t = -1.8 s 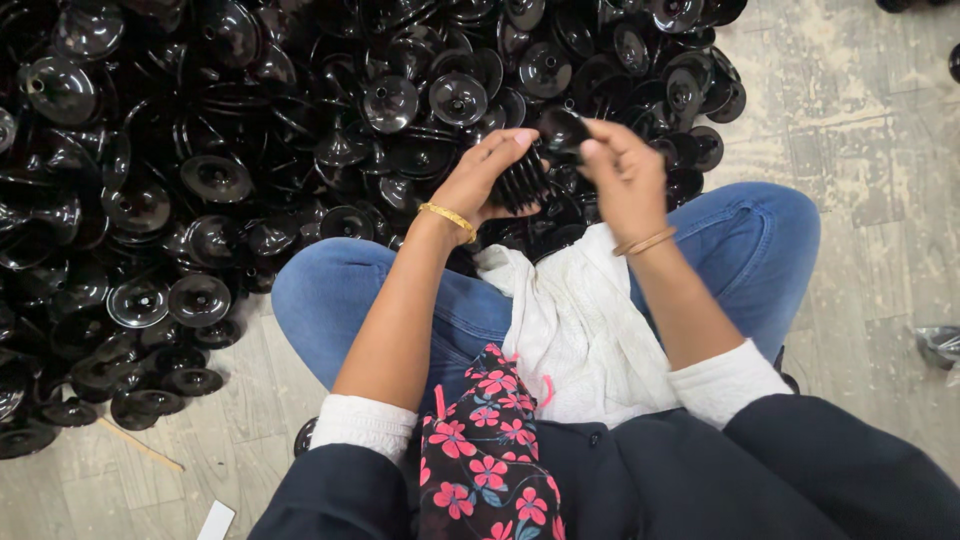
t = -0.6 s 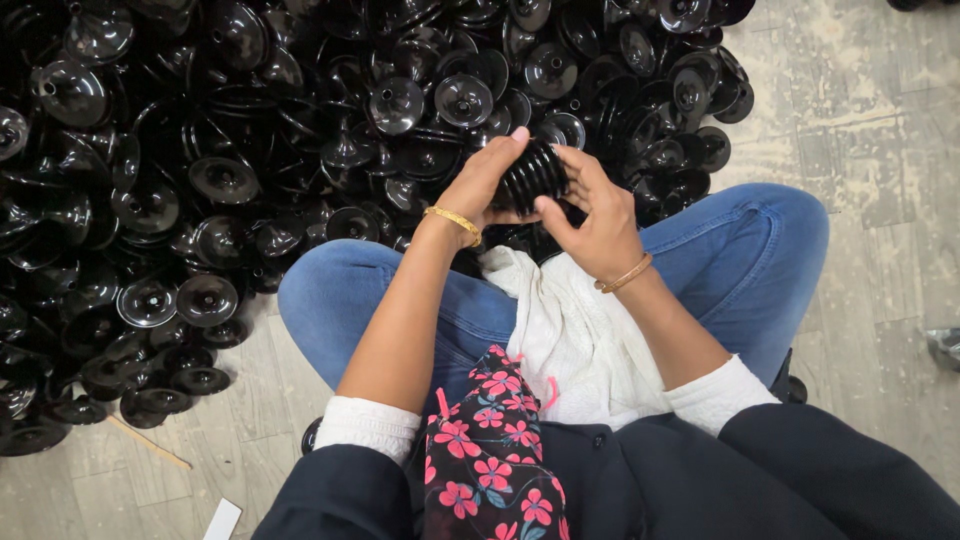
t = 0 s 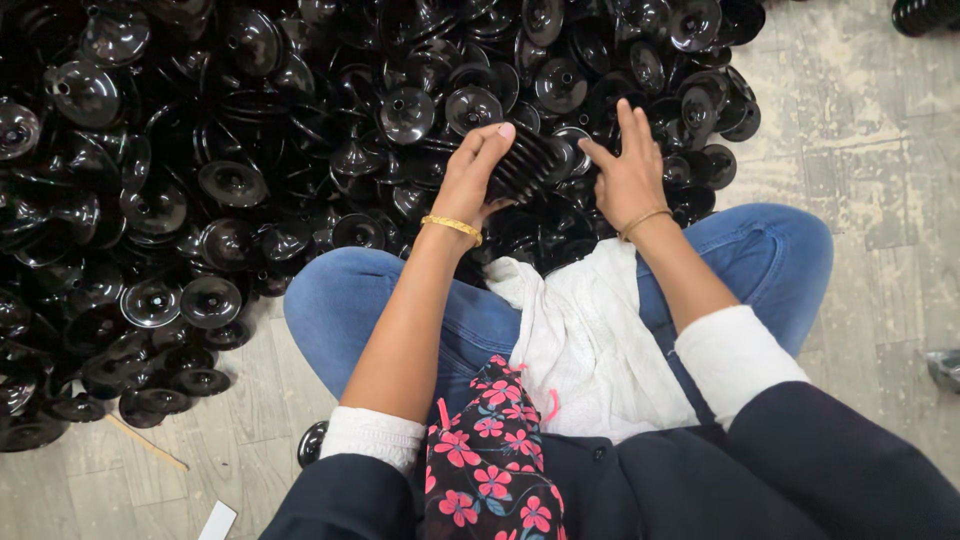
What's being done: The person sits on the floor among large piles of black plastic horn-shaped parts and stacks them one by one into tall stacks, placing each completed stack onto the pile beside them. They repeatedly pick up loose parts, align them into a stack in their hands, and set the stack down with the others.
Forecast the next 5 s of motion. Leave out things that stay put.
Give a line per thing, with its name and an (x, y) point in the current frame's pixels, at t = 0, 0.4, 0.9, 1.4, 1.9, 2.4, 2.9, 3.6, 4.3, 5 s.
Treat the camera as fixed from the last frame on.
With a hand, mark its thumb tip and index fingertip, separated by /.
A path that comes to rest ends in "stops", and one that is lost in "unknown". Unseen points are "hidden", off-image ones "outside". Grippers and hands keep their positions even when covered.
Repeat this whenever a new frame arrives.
stack of black plastic horn parts: (526, 165) (525, 171) (533, 199) (528, 192) (532, 191) (537, 205) (528, 194) (539, 206) (542, 202) (551, 190)
black plastic horn part: hidden hidden hidden (659, 154) (653, 159) (557, 181) hidden hidden hidden hidden
black plastic horn part: hidden hidden hidden hidden hidden hidden (583, 167) (562, 182) hidden hidden
left hand: (503, 132)/(512, 133) (508, 139)/(521, 134) (533, 160)/(532, 149) (520, 153)/(534, 151) (526, 150)/(538, 152) (540, 164)/(556, 157) (527, 148)/(541, 145) (533, 152)/(558, 163) (532, 151)/(542, 174) (526, 146)/(555, 161)
right hand: (607, 181)/(584, 145) (598, 183)/(583, 160) (565, 186)/(556, 166) (643, 146)/(653, 133) (661, 157)/(675, 151) (587, 202)/(570, 177) (606, 163)/(594, 156) (591, 205)/(576, 179) (565, 217)/(570, 164) (524, 258)/(534, 181)

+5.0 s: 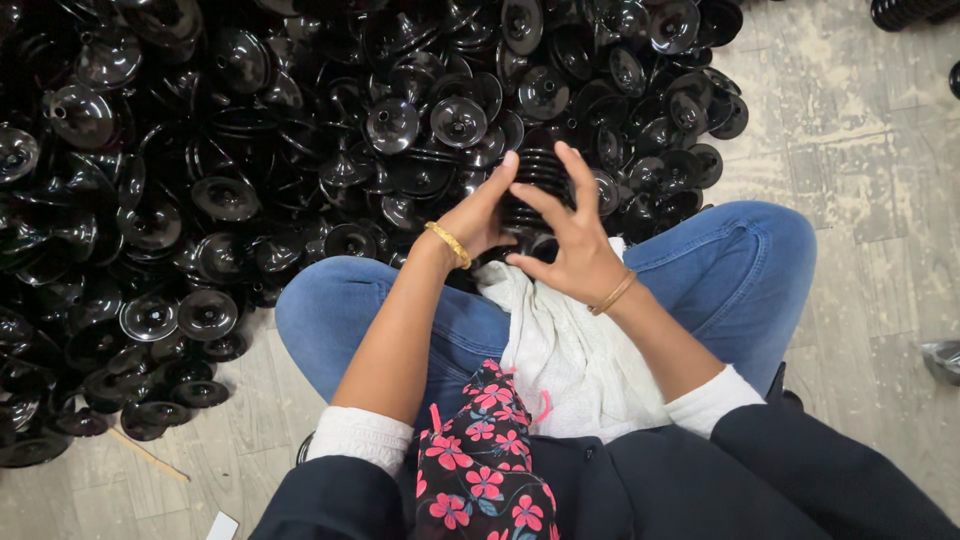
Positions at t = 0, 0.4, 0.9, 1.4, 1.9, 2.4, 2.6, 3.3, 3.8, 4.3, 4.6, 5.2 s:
stack of black plastic horn parts: (537, 195) (806, 158) (781, 181) hidden hidden hidden hidden hidden hidden hidden hidden hidden
black plastic horn part: hidden hidden hidden hidden hidden hidden hidden (556, 181) (539, 175) (523, 186) (528, 176) (523, 178)
left hand: (511, 153)/(542, 167) (499, 159)/(518, 160) (492, 161)/(512, 164) (490, 163)/(502, 165) (469, 164)/(469, 156) (491, 210)/(491, 172) (487, 211)/(482, 190) (392, 180)/(398, 164) (394, 178)/(391, 142) (384, 175)/(386, 163) (384, 172)/(386, 162) (393, 176)/(388, 167)
right hand: (513, 263)/(518, 187) (815, 137)/(837, 128) (783, 214)/(778, 213) (683, 167)/(693, 133) (552, 222)/(553, 173) (531, 217)/(533, 167) (529, 217)/(528, 168) (547, 193)/(554, 158) (523, 201)/(532, 154) (516, 212)/(527, 165) (534, 184)/(528, 152) (534, 188)/(530, 171)

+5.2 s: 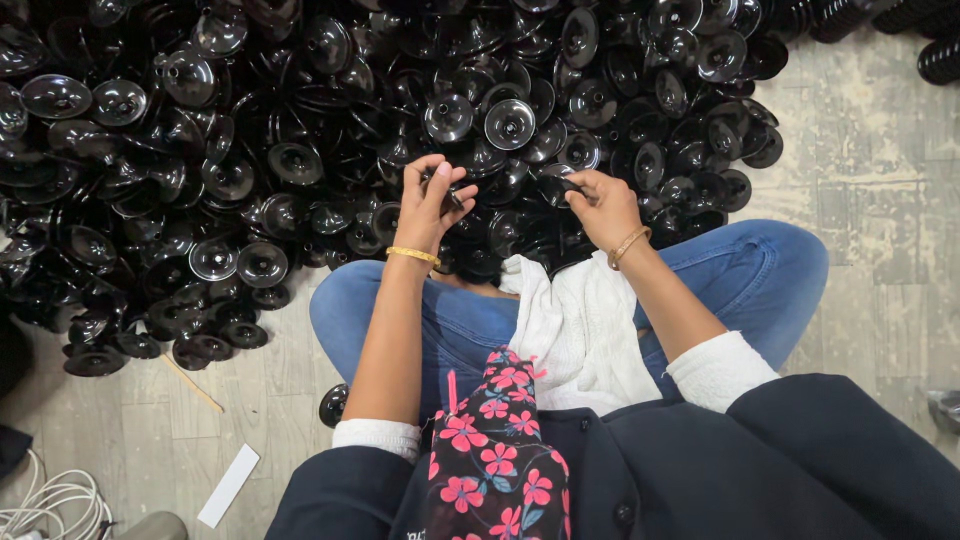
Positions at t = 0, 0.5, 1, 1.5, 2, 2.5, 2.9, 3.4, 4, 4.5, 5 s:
stack of black plastic horn parts: (444, 191) (443, 180) (438, 185) (471, 192) (474, 195) (479, 198) (494, 208) (489, 192) (500, 203) (502, 207) (506, 211)
black plastic horn part: (561, 185) (551, 187) (555, 187) (544, 185) (484, 188) hidden hidden hidden hidden hidden hidden
black plastic horn part: (509, 123) (509, 123) (509, 123) (509, 123) (509, 123) (532, 135) (499, 197) hidden hidden hidden hidden
black plastic horn part: hidden hidden hidden hidden hidden hidden (508, 110) (521, 101) (515, 165) (516, 182) (535, 176)
left hand: (444, 166)/(440, 158) (452, 167)/(443, 155) (456, 167)/(444, 161) (458, 169)/(464, 153) (461, 172)/(474, 159) (468, 172)/(479, 160) (472, 183)/(490, 173) (474, 170)/(487, 157) (486, 180)/(497, 170) (483, 179)/(499, 177) (498, 184)/(511, 177)
right hand: (570, 195)/(568, 179) (564, 196)/(558, 183) (564, 196)/(559, 184) (557, 190)/(551, 177) (494, 201)/(483, 181) (538, 145)/(530, 125) (523, 235)/(498, 195) (562, 144)/(537, 122) (521, 205)/(523, 181) (523, 220)/(523, 199) (551, 190)/(552, 168)

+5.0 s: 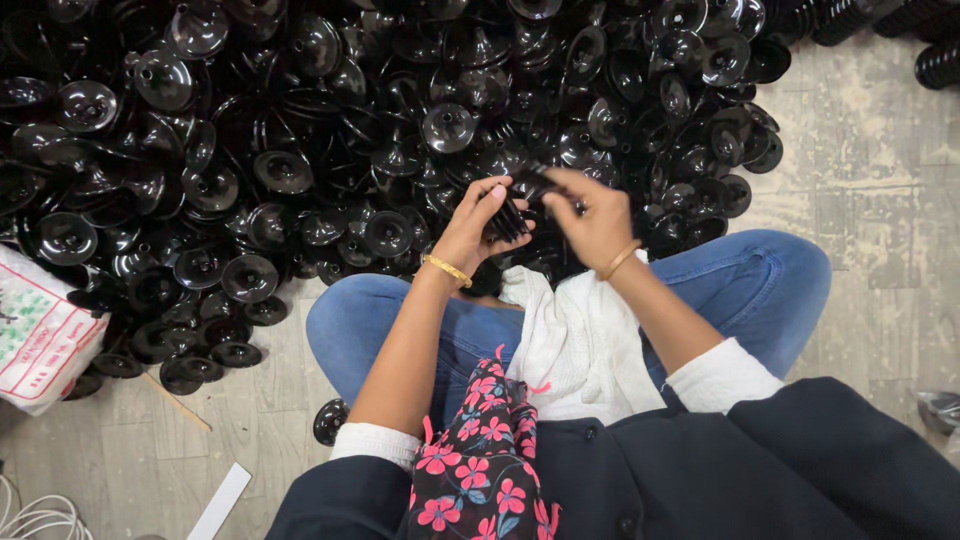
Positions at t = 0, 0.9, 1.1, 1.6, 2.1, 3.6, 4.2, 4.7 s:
stack of black plastic horn parts: (504, 218) (493, 208) (499, 212) (498, 206) (490, 196) (509, 213) stops
black plastic horn part: hidden (528, 146) (544, 150) (510, 166) hidden hidden hidden hidden
black plastic horn part: hidden hidden hidden hidden hidden (584, 83) (584, 83) (510, 181)
left hand: (496, 190)/(508, 182) (482, 178)/(481, 166) (484, 180)/(493, 167) (490, 184)/(486, 157) (470, 178)/(476, 157) (495, 186)/(507, 176) stops
right hand: (550, 196)/(550, 174) (538, 137)/(541, 117) (564, 152)/(568, 121) (535, 175)/(529, 158) (516, 117)/(506, 105) (555, 148)/(558, 137) (563, 143)/(558, 125) (540, 186)/(527, 170)

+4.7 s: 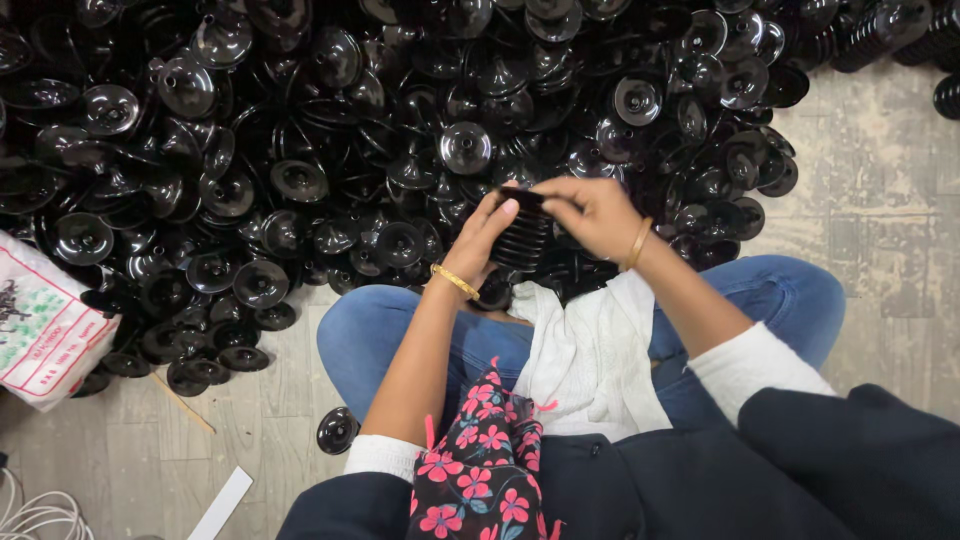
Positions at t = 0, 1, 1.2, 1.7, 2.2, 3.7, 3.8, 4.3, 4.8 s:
stack of black plastic horn parts: (519, 233) (517, 231) (519, 233) (525, 238) (526, 239) (955, 119) stops
black plastic horn part: hidden (620, 121) (621, 140) (535, 203) hidden hidden hidden hidden hidden
left hand: (509, 206)/(517, 187) (507, 200)/(523, 185) (510, 203)/(526, 187) (515, 208)/(529, 189) (509, 199)/(526, 200) (488, 204)/(507, 190) (491, 204)/(509, 191) (453, 182)/(458, 171) (432, 172)/(428, 161)
right hand: (552, 202)/(539, 186) (641, 122)/(639, 111) (619, 143)/(629, 132) (560, 218)/(545, 202) (561, 245)/(546, 192) (794, 222)/(806, 192) (780, 225)/(783, 201) (568, 237)/(598, 182) (512, 274)/(515, 212)

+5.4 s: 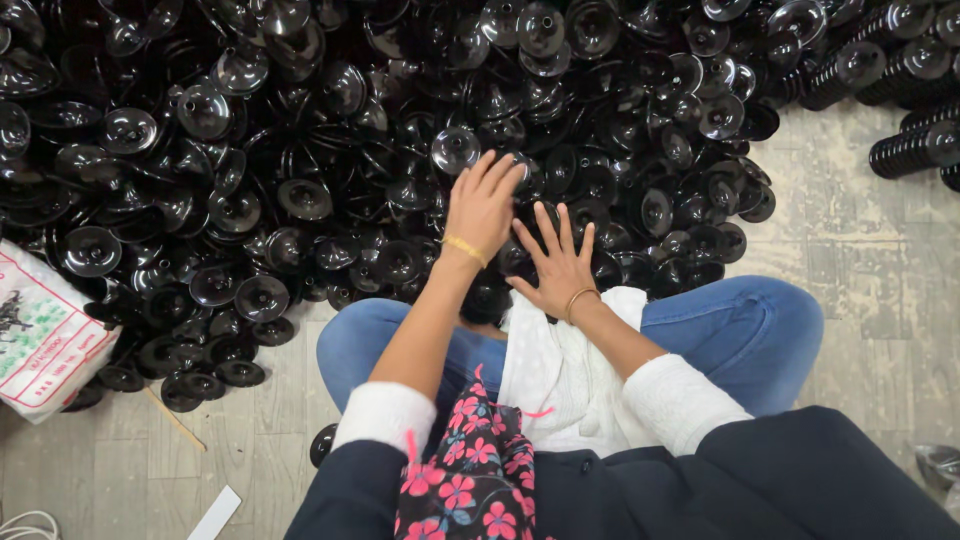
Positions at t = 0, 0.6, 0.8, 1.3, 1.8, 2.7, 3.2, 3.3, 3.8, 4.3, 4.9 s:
small stack of black horn parts: hidden hidden hidden hidden (445, 232) (459, 214) (449, 201) (459, 193) (493, 196) (487, 231) (525, 177)
black plastic horn part: hidden hidden hidden hidden hidden (578, 265) (583, 253) (587, 250) (555, 246) (572, 248) (544, 174)
left hand: (505, 202)/(518, 169) (477, 201)/(476, 193) (490, 190)/(498, 171) (498, 201)/(496, 193) (421, 204)/(439, 200) (438, 189)/(469, 201) (437, 164)/(440, 185) (447, 158)/(443, 182) (456, 156)/(494, 154) (486, 193)/(492, 180) (544, 170)/(536, 153)
right hand: (510, 282)/(517, 221) (509, 278)/(517, 217) (510, 277)/(517, 215) (513, 278)/(516, 216) (541, 247)/(551, 206) (579, 258)/(573, 246) (580, 249)/(575, 237) (584, 246)/(579, 232) (549, 244)/(545, 226) (569, 258)/(564, 239) (550, 202)/(553, 166)

